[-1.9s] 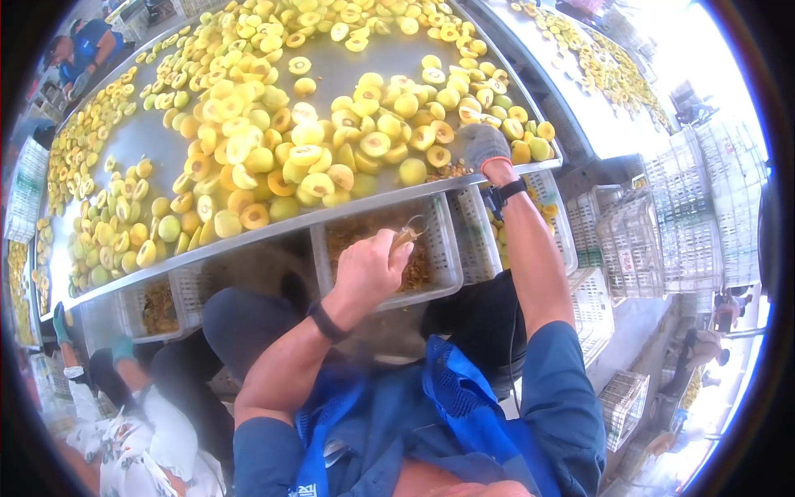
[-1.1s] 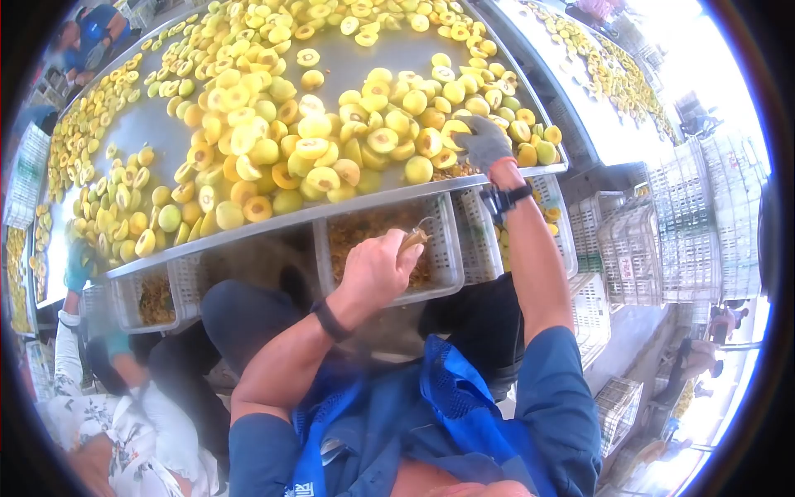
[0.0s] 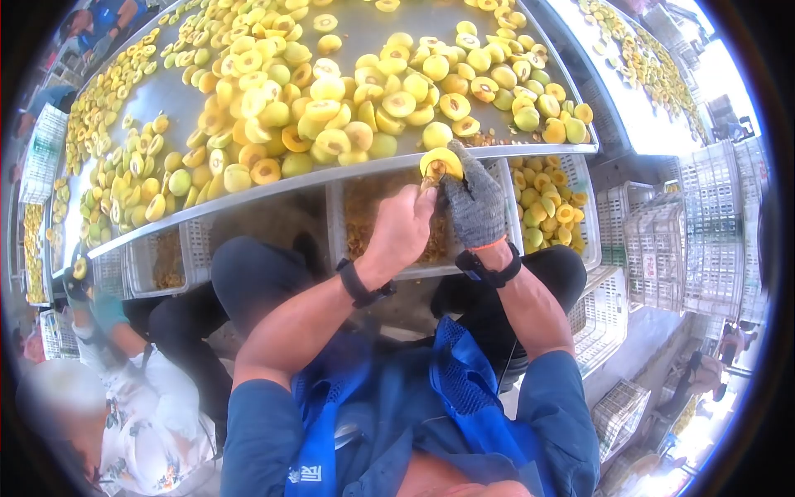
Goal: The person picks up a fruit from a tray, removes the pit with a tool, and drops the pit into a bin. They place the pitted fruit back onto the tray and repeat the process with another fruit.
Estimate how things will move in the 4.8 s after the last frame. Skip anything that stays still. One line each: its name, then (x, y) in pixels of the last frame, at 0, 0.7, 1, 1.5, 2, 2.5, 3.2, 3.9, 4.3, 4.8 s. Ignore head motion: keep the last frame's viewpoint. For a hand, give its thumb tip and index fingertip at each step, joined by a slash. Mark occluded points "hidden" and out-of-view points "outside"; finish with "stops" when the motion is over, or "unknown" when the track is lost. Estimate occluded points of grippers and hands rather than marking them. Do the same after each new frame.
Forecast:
wooden-handled pitting tool: (430, 184) (435, 190) (435, 193) (430, 203) (423, 210) (419, 212) (412, 192) (431, 186) (434, 185) (436, 193)
yellow peach half: (440, 164) (447, 168) (444, 169) (439, 167) (445, 173) (535, 171) hidden hidden hidden hidden
yellow peach half: (466, 125) (466, 125) (466, 125) (466, 125) (466, 125) (466, 125) (466, 117) (440, 171) (441, 168) (443, 176)
left hand: (433, 190)/(422, 208) (439, 195)/(431, 223) (439, 196)/(436, 229) (428, 189)/(436, 220) (419, 196)/(426, 227) (420, 220)/(400, 227) (416, 200)/(403, 212) (431, 194)/(424, 216) (436, 193)/(425, 218) (440, 200)/(438, 231)
right hand: (450, 177)/(454, 145) (456, 181)/(455, 145) (455, 183)/(454, 143) (446, 182)/(449, 143) (448, 182)/(444, 152) (535, 169)/(541, 150) (469, 120)/(477, 107) (446, 179)/(448, 152) stops

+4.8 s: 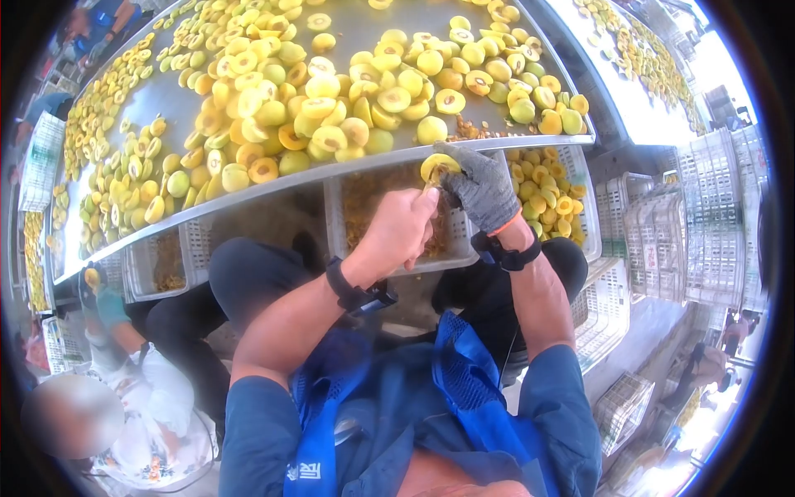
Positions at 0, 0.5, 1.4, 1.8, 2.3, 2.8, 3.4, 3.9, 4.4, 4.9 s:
wooden-handled pitting tool: (432, 185) (435, 195) (434, 206) (430, 207) (428, 205) (402, 204) (415, 199) (409, 199) (421, 193) (426, 183)
yellow peach half: (439, 168) (445, 176) (445, 178) (443, 174) (433, 172) (516, 156) hidden hidden hidden hidden
yellow peach half: (450, 101) (450, 101) (450, 101) (450, 101) (450, 101) (450, 101) (445, 96) (441, 95) (448, 157) (443, 161)
left hand: (437, 192)/(435, 223) (436, 195)/(437, 227) (435, 198)/(433, 232) (430, 190)/(436, 225) (425, 190)/(434, 223) (405, 211)/(385, 220) (424, 210)/(398, 213) (419, 210)/(395, 212) (427, 203)/(417, 208) (429, 194)/(421, 213)
right hand: (446, 174)/(441, 147) (448, 178)/(440, 154) (451, 185)/(438, 159) (442, 179)/(437, 150) (440, 177)/(435, 152) (526, 152)/(528, 131) (437, 110)/(458, 94) (443, 97)/(454, 86) (448, 170)/(445, 150) (444, 175)/(449, 146)

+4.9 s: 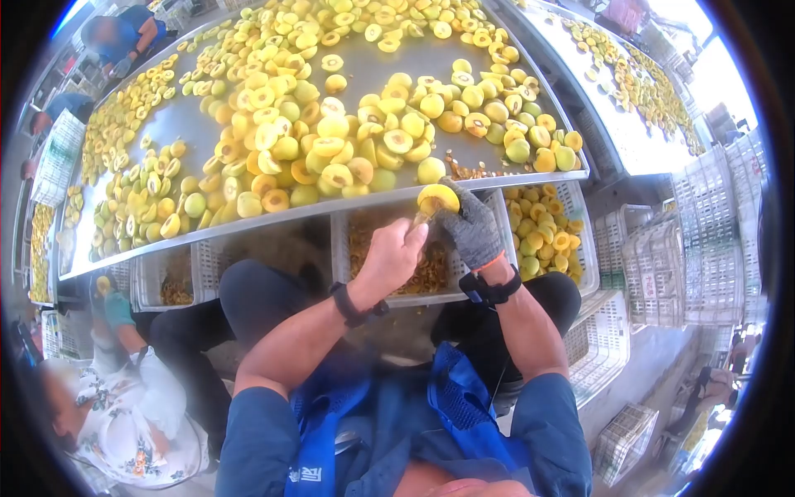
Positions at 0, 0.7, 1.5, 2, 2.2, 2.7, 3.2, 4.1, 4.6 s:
wooden-handled pitting tool: (421, 219) (425, 221) (434, 221) (429, 223) (428, 219) (433, 227) (432, 224) (435, 227) (435, 231)
left hand: (423, 228)/(417, 246) (429, 230)/(426, 254) (435, 231)/(433, 255) (434, 232)/(420, 242) (431, 228)/(424, 245) (431, 223)/(432, 251) stops

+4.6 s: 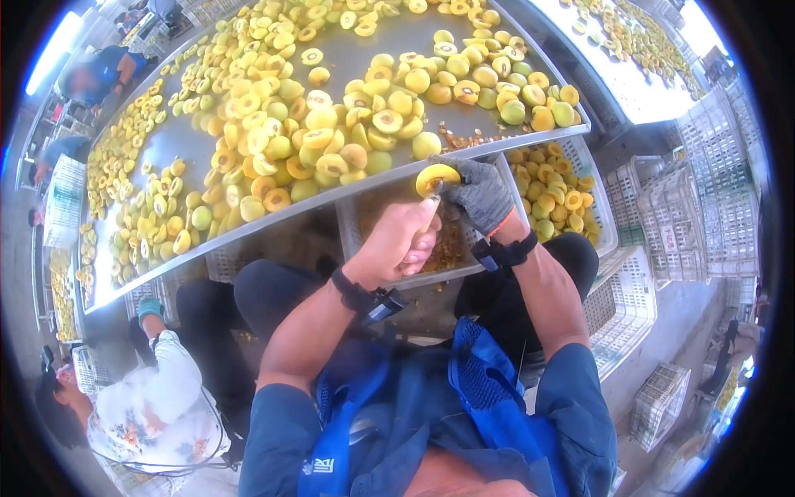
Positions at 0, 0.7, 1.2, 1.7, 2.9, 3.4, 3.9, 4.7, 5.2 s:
wooden-handled pitting tool: (431, 205) (420, 221) (419, 223) (416, 223) (402, 204) (424, 202) (430, 208) (433, 215) (444, 242)
yellow peach half: (437, 180) (440, 172) (442, 174) (463, 173) hidden hidden hidden hidden hidden
yellow peach half: (426, 145) (426, 145) (426, 145) (426, 145) (438, 173) (436, 185) (444, 190) (440, 193) (446, 209)
left hand: (429, 201)/(433, 231) (428, 199)/(428, 232) (418, 206)/(425, 239) (419, 232)/(403, 236) (406, 212)/(406, 236) (427, 210)/(423, 234) (433, 214)/(422, 229) (441, 217)/(439, 249) (448, 222)/(451, 257)
right hand: (436, 187)/(431, 166) (443, 180)/(436, 159) (442, 183)/(433, 162) (460, 176)/(463, 160) (438, 188)/(431, 152) (438, 195)/(439, 150) (446, 196)/(439, 159) (447, 202)/(443, 167) (450, 203)/(435, 186)

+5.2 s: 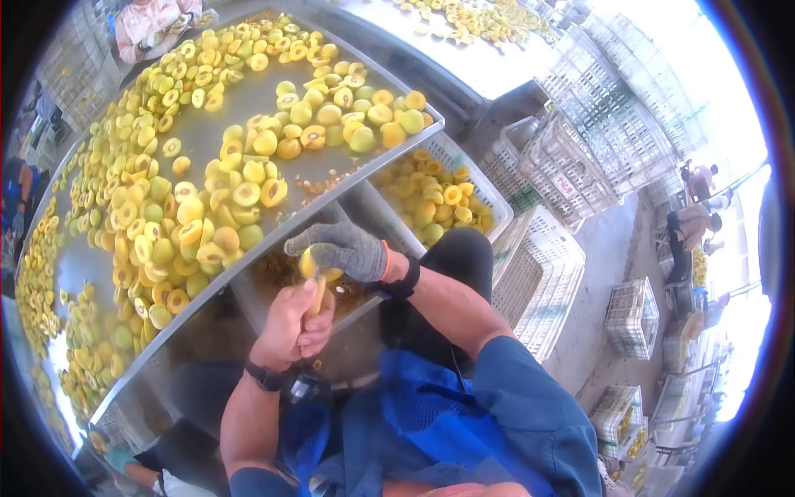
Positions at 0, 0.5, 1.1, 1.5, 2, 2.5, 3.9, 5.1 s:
wooden-handled pitting tool: (316, 296) (305, 274) (293, 296) (295, 292) (285, 289) (263, 274) (298, 271) (300, 276)
yellow peach half: (314, 262) (301, 253) (316, 242) hidden hidden hidden hidden hidden
yellow peach half: (273, 191) (273, 191) (273, 191) (273, 191) (273, 197) (264, 226) (303, 247) (298, 255)
left hand: (311, 277)/(328, 306) (300, 274)/(315, 292) (285, 281)/(304, 307) (299, 298)/(286, 308) (294, 297)/(280, 303) (273, 285)/(264, 284) (306, 277)/(298, 288) (305, 277)/(311, 299)
right hand: (310, 258)/(294, 247) (317, 258)/(296, 220) (325, 246)/(311, 214) (392, 184)/(398, 158) (265, 198)/(281, 186) (268, 230)/(258, 204) (312, 251)/(289, 225) (307, 259)/(287, 242)

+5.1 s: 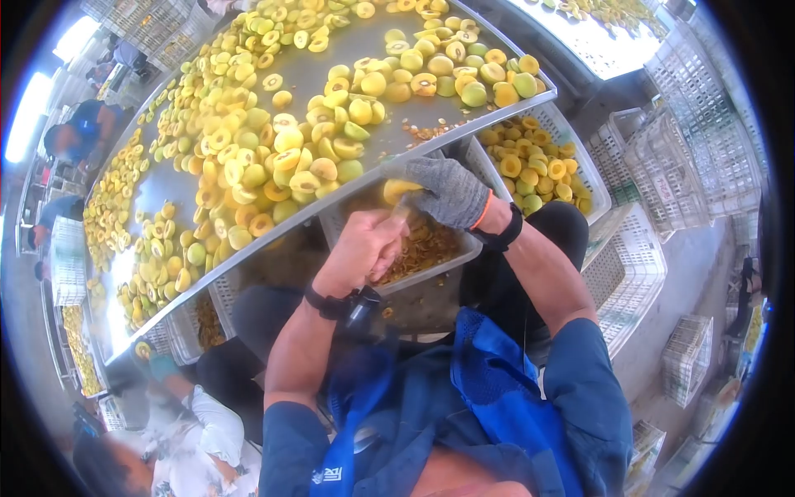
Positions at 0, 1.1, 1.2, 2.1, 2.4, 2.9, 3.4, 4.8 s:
wooden-handled pitting tool: (397, 214) (376, 225) (384, 224) (352, 203) (365, 199) (379, 195) (387, 207) (377, 221)
yellow peach half: hidden hidden hidden (367, 170) (380, 171) (381, 174) (393, 186) (384, 181)
left hand: (404, 215)/(405, 239) (383, 235)/(365, 239) (391, 234)/(372, 239) (362, 209)/(355, 221) (373, 210)/(364, 223) (387, 204)/(378, 213) (392, 211)/(381, 230) (374, 202)/(387, 239)
right hand: (409, 198)/(390, 176) (496, 122)/(498, 102) (430, 131)/(432, 113) (378, 181)/(371, 155) (383, 184)/(377, 155) (386, 182)/(384, 149) (402, 188)/(384, 166) (386, 190)/(380, 163)

